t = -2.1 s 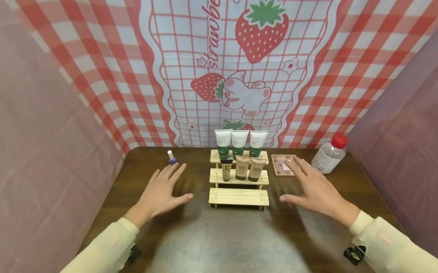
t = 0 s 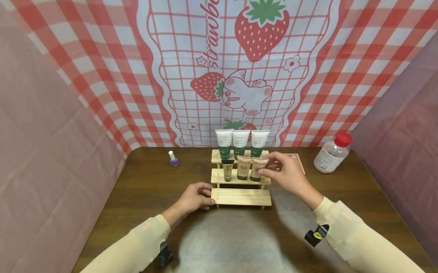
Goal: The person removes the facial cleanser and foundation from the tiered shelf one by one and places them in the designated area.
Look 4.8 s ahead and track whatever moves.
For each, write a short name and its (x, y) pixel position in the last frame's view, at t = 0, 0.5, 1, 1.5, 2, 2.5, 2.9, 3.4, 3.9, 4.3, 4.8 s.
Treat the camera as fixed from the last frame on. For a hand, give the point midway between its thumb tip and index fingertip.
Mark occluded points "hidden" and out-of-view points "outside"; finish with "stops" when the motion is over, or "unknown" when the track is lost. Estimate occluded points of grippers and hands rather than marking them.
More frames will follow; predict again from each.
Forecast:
beige BB cream tube with black cap: (258, 169) (258, 169) (272, 171) (285, 182) (282, 191) (282, 194) (281, 195) stops
right hand: (261, 166) (261, 166) (274, 167) (287, 174) (283, 183) (282, 186) (282, 187) (283, 188) (284, 186) (272, 174) (254, 169)

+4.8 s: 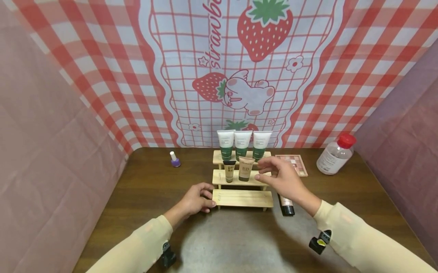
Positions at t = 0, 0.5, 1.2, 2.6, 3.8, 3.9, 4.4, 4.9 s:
beige BB cream tube with black cap: (245, 168) (245, 168) (245, 169) (292, 178) (301, 197) stops
right hand: (256, 170) (250, 168) (248, 167) (293, 169) (302, 188) stops

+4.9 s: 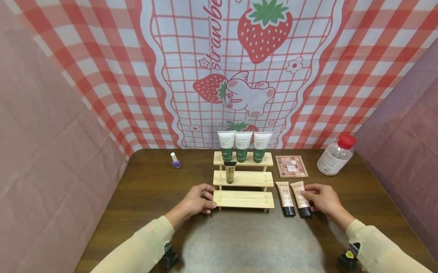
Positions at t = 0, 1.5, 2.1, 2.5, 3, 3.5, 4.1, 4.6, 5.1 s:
beige BB cream tube with black cap: (301, 199) (296, 188) stops
small gold and black foundation tube: (230, 172) (230, 172) (230, 172) (230, 171) (230, 171) (230, 172) (237, 171) (284, 173) (314, 188)
right hand: (301, 191) (253, 164) (236, 168) (232, 168) (231, 168) (230, 169) (238, 168) (283, 165) (313, 181)

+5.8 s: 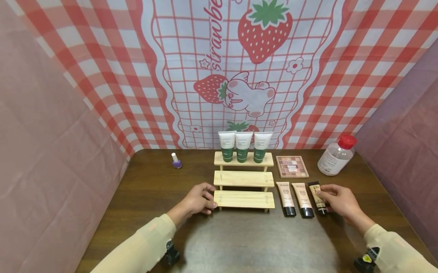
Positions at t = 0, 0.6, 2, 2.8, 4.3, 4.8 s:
right hand: (317, 190) (317, 191) (305, 172) (267, 153) (263, 149) (264, 149)

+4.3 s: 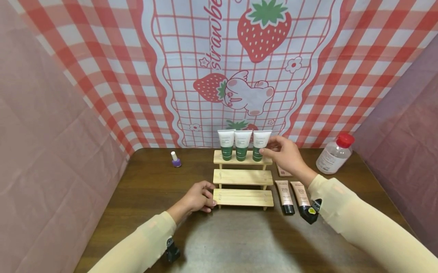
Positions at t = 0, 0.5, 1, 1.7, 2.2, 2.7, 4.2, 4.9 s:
white and green facial cleanser tube: (260, 145) (260, 146) (280, 160) (290, 219) (289, 234) (288, 237) (290, 241) (291, 241)
right hand: (262, 147) (263, 148) (281, 162) (292, 214) (290, 230) (290, 234) (292, 238) (286, 207)

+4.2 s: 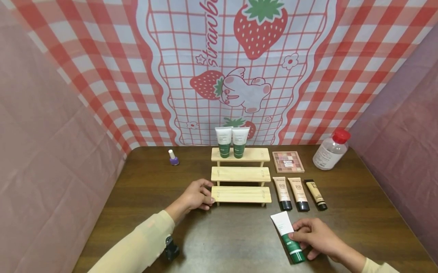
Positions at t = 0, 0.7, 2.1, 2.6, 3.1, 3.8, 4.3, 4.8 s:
white and green facial cleanser tube: (240, 142) (240, 142) (239, 142) (239, 142) (239, 143) (252, 145) (290, 175) (308, 214)
right hand: (289, 234) (284, 203) (243, 143) (242, 143) (243, 142) (255, 146) (293, 173) (309, 208)

